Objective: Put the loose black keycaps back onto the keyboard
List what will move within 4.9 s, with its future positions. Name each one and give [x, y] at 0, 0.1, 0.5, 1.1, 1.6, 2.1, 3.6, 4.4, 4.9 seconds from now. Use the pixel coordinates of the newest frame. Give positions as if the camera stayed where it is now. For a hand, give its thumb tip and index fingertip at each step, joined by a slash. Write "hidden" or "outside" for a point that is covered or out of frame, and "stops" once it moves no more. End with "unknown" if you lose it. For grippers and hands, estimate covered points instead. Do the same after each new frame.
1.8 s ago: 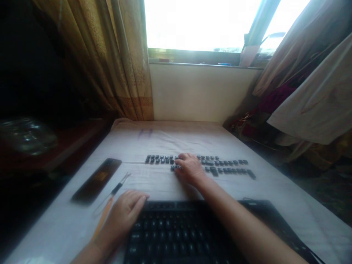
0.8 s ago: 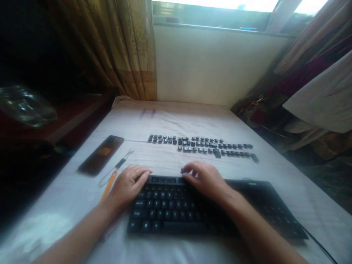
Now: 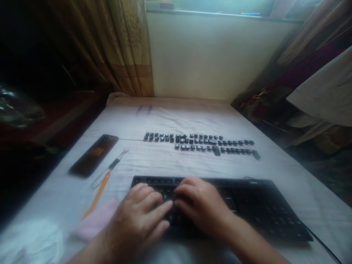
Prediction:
small black keycap: [177, 147] [177, 147] [177, 147] [177, 147] [177, 147] [177, 147] [177, 147] [176, 147] [177, 198]
left hand: [165, 215]/[173, 205] [166, 216]/[174, 205] [166, 216]/[173, 204] [165, 215]/[173, 204] [165, 215]/[173, 204] [166, 215]/[174, 204] [152, 207]/[163, 203] [153, 207]/[165, 201] [164, 218]/[172, 212]
right hand: [178, 200]/[174, 197] [177, 199]/[174, 196] [177, 199]/[172, 197] [175, 199]/[171, 197] [178, 192]/[176, 196] [176, 193]/[175, 199] [188, 173]/[187, 178] [178, 148]/[177, 148] [181, 203]/[176, 199]

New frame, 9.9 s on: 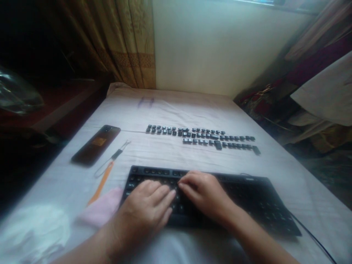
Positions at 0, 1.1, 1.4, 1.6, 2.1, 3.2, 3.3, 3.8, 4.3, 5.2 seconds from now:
small black keycap: [185, 141] [185, 141] [185, 141] [185, 141] [185, 141] [186, 189] [185, 189] [183, 189] hidden hidden
left hand: [169, 203]/[177, 193] [168, 204]/[176, 195] [166, 204]/[177, 197] [165, 203]/[177, 196] [163, 202]/[176, 196] [172, 212]/[180, 201] [177, 214]/[183, 200] [182, 214]/[185, 195] [184, 215]/[185, 196] [184, 218]/[185, 196]
right hand: [182, 184]/[178, 188] [181, 186]/[178, 191] [181, 185]/[177, 189] [180, 186]/[175, 187] [193, 143]/[188, 143] [190, 194]/[186, 190] [189, 193]/[185, 190] [188, 192]/[182, 191] [188, 185]/[183, 186] [187, 186]/[186, 190]

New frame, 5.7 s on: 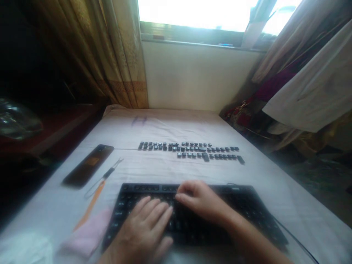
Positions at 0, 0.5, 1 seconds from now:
right hand: [178, 196]/[177, 201] [186, 156]/[182, 154] [181, 155]/[180, 154]

